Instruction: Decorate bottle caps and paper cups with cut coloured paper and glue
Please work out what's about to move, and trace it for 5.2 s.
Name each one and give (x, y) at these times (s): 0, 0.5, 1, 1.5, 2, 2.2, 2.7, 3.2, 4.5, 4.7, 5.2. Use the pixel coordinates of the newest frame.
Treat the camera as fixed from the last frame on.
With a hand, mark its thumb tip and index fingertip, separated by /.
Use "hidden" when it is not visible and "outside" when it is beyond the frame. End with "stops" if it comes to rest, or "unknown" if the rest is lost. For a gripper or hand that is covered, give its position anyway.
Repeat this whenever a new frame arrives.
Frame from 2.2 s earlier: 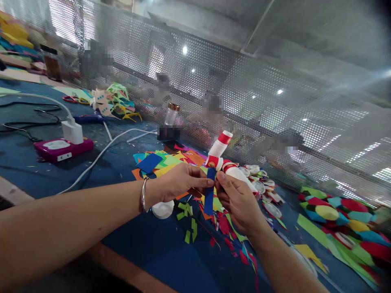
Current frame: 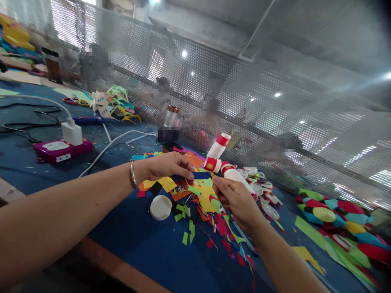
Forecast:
blue paper strip: (197, 176) (195, 168) (191, 172) (191, 175) (190, 177) (190, 174) (191, 170) (196, 171) (202, 173) stops
left hand: (198, 178)/(192, 177) (196, 172)/(191, 170) (194, 179)/(191, 174) (192, 182)/(191, 179) (192, 182)/(192, 181) (193, 180)/(191, 179) (196, 175)/(193, 174) (205, 175)/(198, 176) (211, 179)/(208, 182) stops
right hand: (214, 176)/(220, 195) (213, 176)/(218, 195) (207, 182)/(215, 200) (204, 184)/(215, 203) (202, 189)/(217, 204) (202, 188)/(215, 203) (205, 183)/(215, 200) (210, 180)/(218, 198) (216, 176)/(218, 194) (217, 175)/(218, 194) (219, 172)/(221, 187)

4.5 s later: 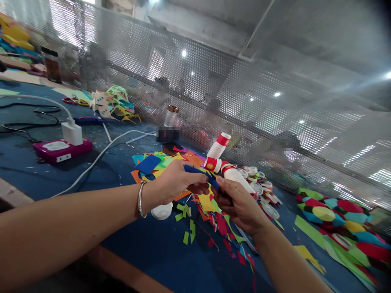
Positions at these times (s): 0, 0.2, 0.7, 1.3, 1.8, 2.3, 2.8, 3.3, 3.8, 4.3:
blue paper strip: (202, 173) (202, 174) (203, 175) (205, 174) (211, 190) (209, 194) (209, 190) (210, 185) (211, 190) (206, 170)
left hand: (212, 179)/(209, 182) (212, 179)/(208, 182) (210, 179)/(206, 183) (206, 168)/(199, 167) (215, 182)/(199, 181) (213, 184)/(198, 181) (208, 179)/(196, 178) (209, 182)/(196, 172) (211, 186)/(193, 174) (202, 174)/(203, 171)
right hand: (216, 176)/(218, 194) (217, 175)/(218, 194) (220, 172)/(222, 187) (215, 176)/(215, 186) (211, 178)/(214, 193) (211, 177)/(215, 194) (214, 174)/(215, 192) (213, 175)/(218, 192) (213, 175)/(216, 193) (221, 169)/(221, 186)

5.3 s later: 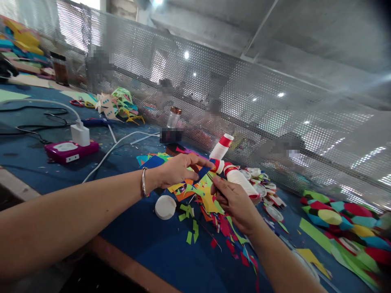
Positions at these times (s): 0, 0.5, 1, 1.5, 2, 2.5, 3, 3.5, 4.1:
blue paper strip: (202, 173) (206, 177) (207, 178) (207, 178) hidden hidden hidden (181, 231) hidden
dark-handled scissors: (218, 190) (216, 188) (216, 190) (216, 192) (216, 207) (215, 222) (214, 230) (218, 235) (218, 235)
slim grey pen: hidden hidden hidden hidden hidden hidden hidden (250, 239) (246, 226)
left hand: (199, 179)/(215, 167) (201, 186)/(217, 174) (202, 186)/(218, 174) (202, 188)/(219, 174) (192, 186)/(208, 171) (187, 217)/(208, 210) (182, 231)/(196, 208) (192, 290)/(206, 255) outside/(199, 271)
right hand: (214, 176)/(214, 194) (211, 178)/(213, 198) (211, 179)/(213, 198) (210, 179)/(215, 199) (204, 197)/(218, 211) (208, 219)/(215, 226) (213, 229)/(215, 233) (264, 263)/(260, 258) (244, 225)/(238, 217)

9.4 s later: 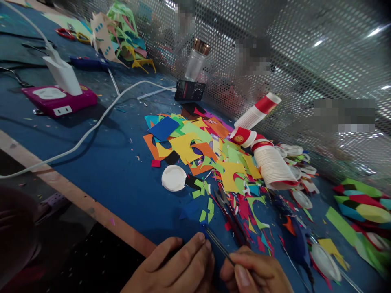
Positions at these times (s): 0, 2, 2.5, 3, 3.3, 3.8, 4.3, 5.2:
blue paper strip: (203, 230) hidden (197, 233) (196, 260) (195, 273) (218, 254) (208, 215) (196, 216)
slim grey pen: hidden hidden hidden outside (268, 260) (266, 263) (264, 265) (264, 265)
small black paper piece: (173, 157) (173, 157) (173, 157) (173, 157) (173, 157) (173, 157) (188, 151) (214, 141)

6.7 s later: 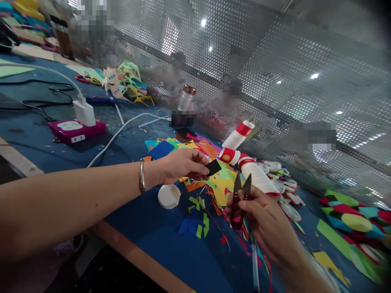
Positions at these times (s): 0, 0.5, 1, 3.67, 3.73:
dark-handled scissors: (239, 203) (231, 195) (228, 203) (216, 214) (216, 214)
small black paper piece: (213, 168) (214, 167) (220, 180) (205, 159) (205, 160)
blue glue gun with orange trigger: (291, 250) (291, 250) (291, 250) hidden (345, 251)
left hand: (210, 173)/(207, 164) (212, 173)/(204, 160) (219, 186)/(207, 170) (204, 162)/(203, 156) (205, 163)/(202, 156)
right hand: (235, 199)/(235, 200) (229, 183)/(226, 194) (227, 184)/(228, 204) unknown

